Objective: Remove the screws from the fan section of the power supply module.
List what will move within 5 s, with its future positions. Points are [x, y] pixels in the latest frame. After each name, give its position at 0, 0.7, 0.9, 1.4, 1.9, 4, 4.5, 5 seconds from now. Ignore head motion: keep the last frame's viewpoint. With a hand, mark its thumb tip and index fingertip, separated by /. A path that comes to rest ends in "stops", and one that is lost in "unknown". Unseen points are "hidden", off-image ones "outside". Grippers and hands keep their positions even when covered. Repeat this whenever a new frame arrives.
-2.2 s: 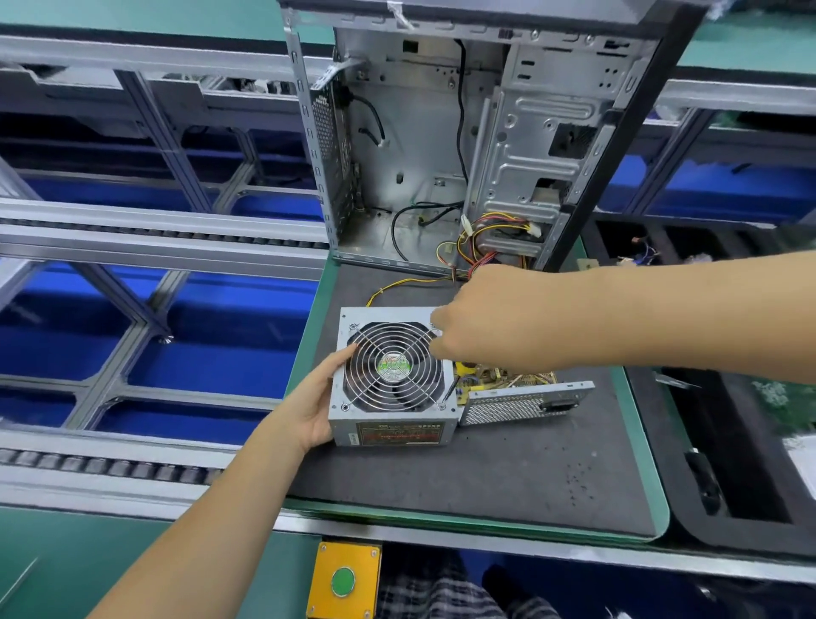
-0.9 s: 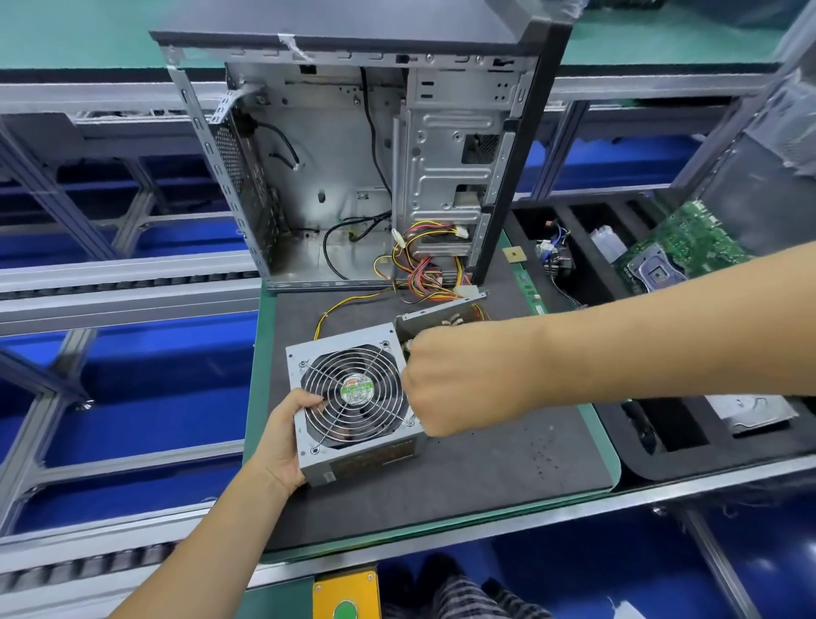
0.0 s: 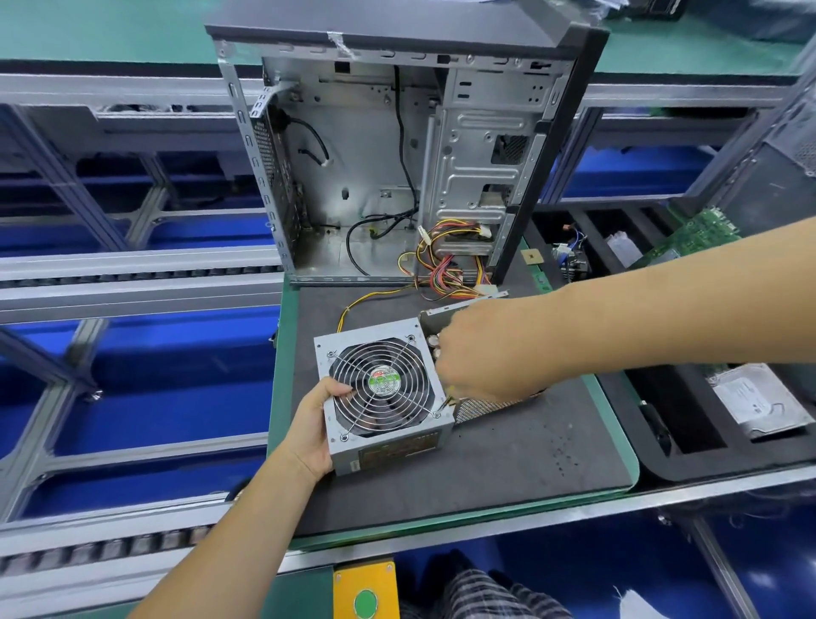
grey power supply cover with fan: [384, 392] [384, 392] [384, 391] [385, 390] [384, 392] hidden [388, 418] [390, 404]
round wire fan grille: [384, 382] [384, 381] [384, 381] [385, 381] [385, 383] hidden [391, 423] [389, 478]
yellow-handled screwdriver: [451, 400] [461, 372] [463, 366] [447, 400] [464, 379] [468, 386] [485, 397] [470, 422]
right hand: [454, 369]/[473, 366] [463, 358]/[463, 364] [444, 345]/[471, 352] [475, 349]/[477, 357] [493, 367]/[455, 350] [485, 382]/[478, 372] [478, 406]/[500, 400] [477, 427]/[499, 426]

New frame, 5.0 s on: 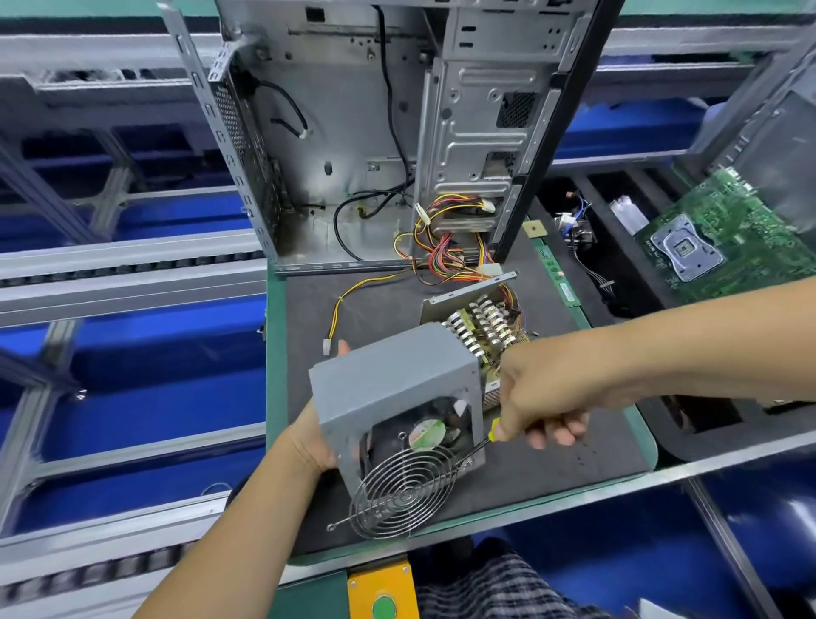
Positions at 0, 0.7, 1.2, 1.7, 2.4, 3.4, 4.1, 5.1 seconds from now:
grey power supply cover with fan: [398, 408] [373, 365] [377, 372] [379, 381] [383, 381] [378, 380] [390, 394] [391, 394]
round wire fan grille: [403, 491] [371, 406] [364, 416] [368, 427] [379, 381] [376, 382] [387, 396] [388, 396]
yellow-handled screwdriver: [493, 433] [476, 329] [436, 296] [354, 361] [396, 322] [437, 311] [437, 319] [436, 321]
left hand: [368, 369]/[402, 383] [297, 327]/[369, 339] [321, 341]/[366, 357] [307, 350]/[356, 361] [327, 347]/[346, 347] [332, 343]/[348, 347] [341, 359]/[355, 360] [341, 356]/[358, 358]
right hand: [500, 436]/[528, 438] [454, 329]/[480, 345] [423, 317]/[446, 325] [347, 393]/[345, 363] [379, 342]/[402, 327] [418, 323]/[424, 335] [420, 337]/[419, 340] [420, 336]/[417, 343]

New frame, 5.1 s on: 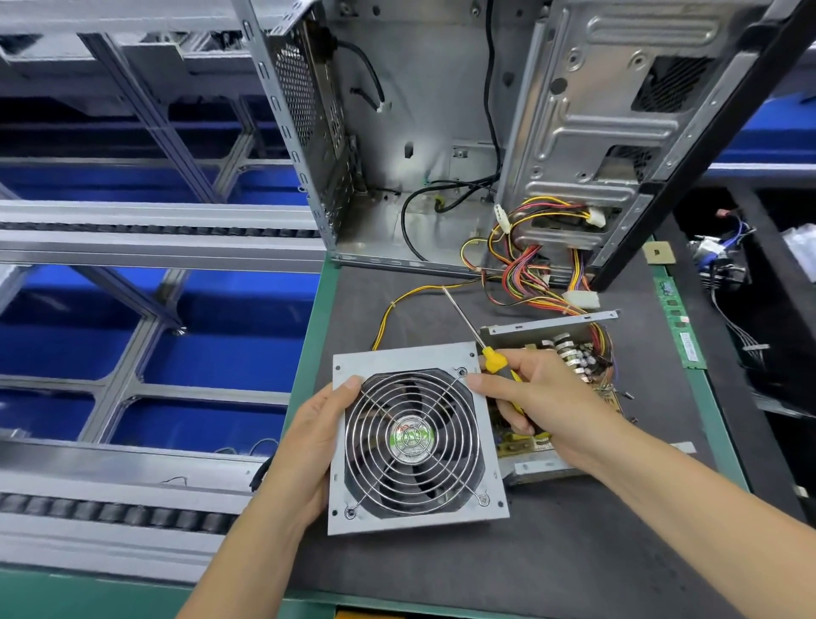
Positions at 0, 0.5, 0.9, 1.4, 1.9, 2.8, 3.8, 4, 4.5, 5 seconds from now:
grey power supply cover with fan: [414, 438] [415, 438] [415, 437] [415, 436] [406, 439] [372, 428] [381, 429] stops
round wire fan grille: [411, 439] [412, 439] [412, 438] [412, 437] [405, 430] [372, 421] [382, 421] stops
yellow-handled screwdriver: [491, 359] [492, 356] [492, 356] [489, 354] [627, 348] [668, 368] [658, 375] [660, 376] [473, 315] [447, 357]
left hand: [364, 379]/[388, 382] [367, 380]/[390, 384] [367, 379]/[390, 382] [382, 387]/[394, 383] [384, 390]/[382, 379] [357, 384]/[362, 375] [363, 382]/[368, 371] stops
right hand: [466, 374]/[463, 379] [467, 377]/[467, 381] [467, 376]/[464, 379] [469, 376]/[464, 378] [584, 361]/[595, 379] [635, 386]/[644, 391] [641, 396]/[669, 406] [635, 404]/[659, 416] [443, 342]/[457, 349] [442, 364]/[447, 360]

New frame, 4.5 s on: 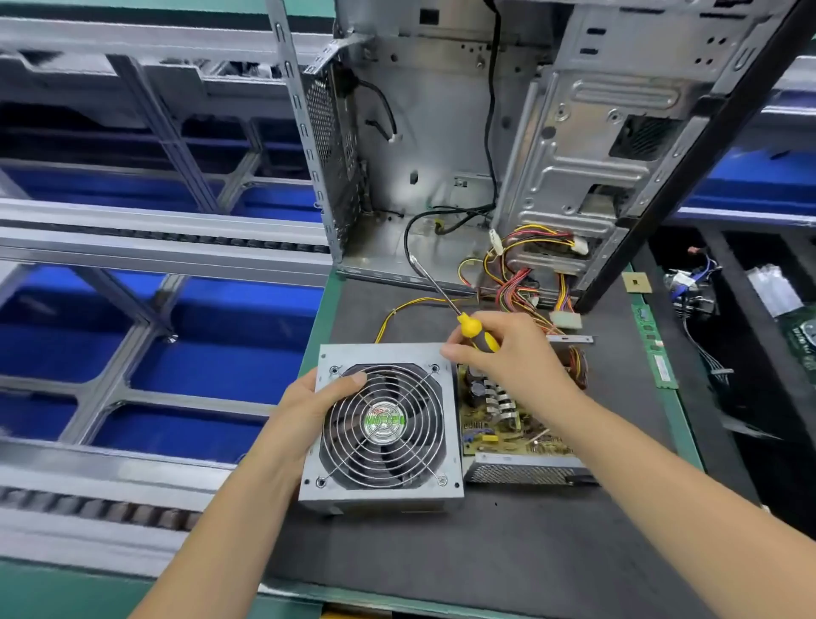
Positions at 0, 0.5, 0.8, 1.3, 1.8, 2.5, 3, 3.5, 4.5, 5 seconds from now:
yellow-handled screwdriver: [468, 324] [443, 363] [439, 380] [453, 352] [501, 324] [487, 323] [451, 352] [463, 331] [443, 332] [441, 337]
right hand: [440, 347]/[453, 354] [437, 369]/[443, 365] [458, 390]/[443, 374] [443, 364]/[441, 366] [496, 340]/[488, 319] [481, 327]/[470, 310] [489, 302]/[489, 322] [463, 322]/[448, 295] [443, 297]/[445, 291] [438, 304]/[450, 289]

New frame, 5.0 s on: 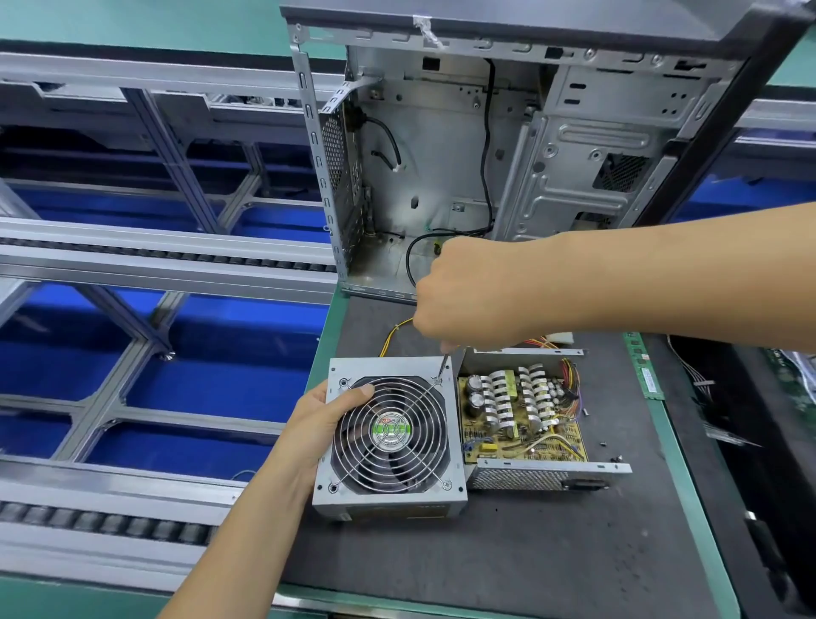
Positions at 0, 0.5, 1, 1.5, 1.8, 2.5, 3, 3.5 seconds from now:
right hand: [442, 319]/[455, 305] [449, 307]/[457, 298] [462, 297]/[445, 301] [466, 301]/[440, 298] [468, 286]/[469, 299] [469, 301]/[475, 301] [473, 288]/[477, 298] [471, 293]/[473, 302]

